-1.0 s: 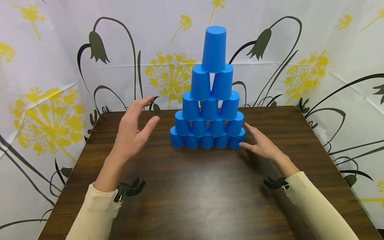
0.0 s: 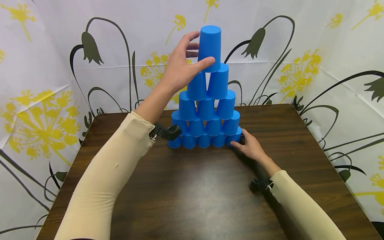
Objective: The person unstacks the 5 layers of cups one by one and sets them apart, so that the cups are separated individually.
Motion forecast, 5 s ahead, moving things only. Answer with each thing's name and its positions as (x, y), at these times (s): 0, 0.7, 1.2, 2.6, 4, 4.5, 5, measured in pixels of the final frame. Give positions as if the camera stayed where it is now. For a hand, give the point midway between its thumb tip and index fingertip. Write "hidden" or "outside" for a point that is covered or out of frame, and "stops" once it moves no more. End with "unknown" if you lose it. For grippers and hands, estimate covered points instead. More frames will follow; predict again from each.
blue plastic cup: (210, 48) (210, 48) (158, 64) (86, 155) stops
left hand: (198, 48) (200, 51) (152, 67) (78, 155) (155, 96) (187, 80) (190, 84)

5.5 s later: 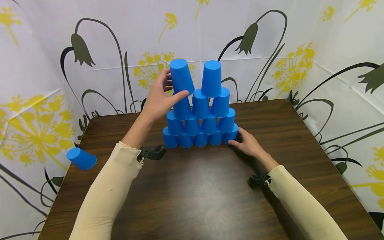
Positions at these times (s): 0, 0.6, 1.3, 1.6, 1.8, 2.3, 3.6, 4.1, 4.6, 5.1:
blue plastic cup: (182, 77) (128, 104) (107, 151) (102, 156) stops
left hand: (175, 80) (124, 105) (100, 150) (96, 156) (95, 157) (92, 157) (138, 120) (191, 95) (205, 77) (205, 76)

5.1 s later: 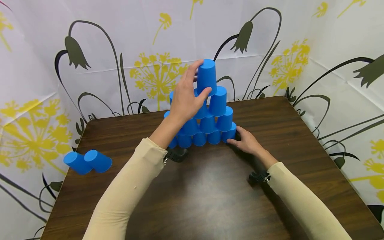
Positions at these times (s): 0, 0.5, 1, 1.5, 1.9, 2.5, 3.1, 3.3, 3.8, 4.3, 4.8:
blue plastic cup: (207, 77) (200, 75) (133, 117) (116, 154) stops
blue plastic cup: (172, 98) (172, 98) (172, 98) (172, 98) (172, 98) (172, 98) (172, 98) (172, 98) (172, 98) (177, 107) (178, 106)
left hand: (201, 75) (190, 75) (126, 117) (109, 153) (110, 155) (108, 155) (105, 151) (104, 142) (146, 113) (172, 102) (172, 102)

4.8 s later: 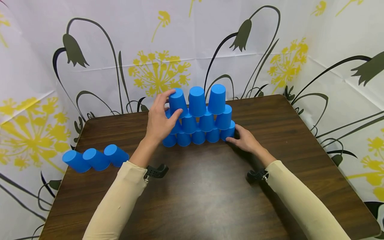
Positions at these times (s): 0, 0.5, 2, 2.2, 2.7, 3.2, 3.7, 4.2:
blue plastic cup: (178, 103) (143, 116) (138, 151) (138, 151) (137, 147) stops
left hand: (171, 101) (135, 115) (130, 149) (130, 150) (126, 143) (162, 125) (185, 105) (193, 100)

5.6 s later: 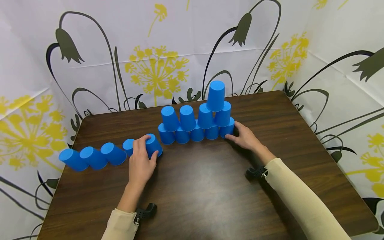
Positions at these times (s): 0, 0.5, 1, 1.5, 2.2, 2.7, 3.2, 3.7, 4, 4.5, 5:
blue plastic cup: (216, 95) (216, 95) (216, 95) (216, 95) (216, 95) (217, 95) (208, 100) (136, 136) (74, 162) (66, 178) (69, 178)
left hand: (148, 143) (148, 145) (147, 145) (147, 135) (202, 102) (215, 92) (204, 96) (129, 134) (66, 156) (55, 171) (57, 172)

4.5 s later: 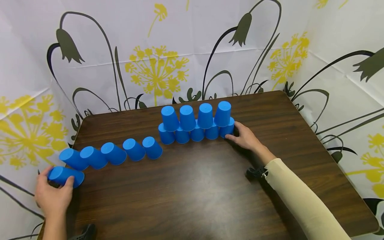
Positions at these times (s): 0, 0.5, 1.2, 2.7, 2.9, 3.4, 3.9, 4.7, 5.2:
blue plastic cup: (170, 118) (170, 118) (170, 118) (161, 123) (140, 137) (87, 176) (91, 178) stops
left hand: (55, 171) (58, 171) (82, 153) (154, 120) (132, 135) (80, 171) (82, 174) (83, 172) (76, 171)

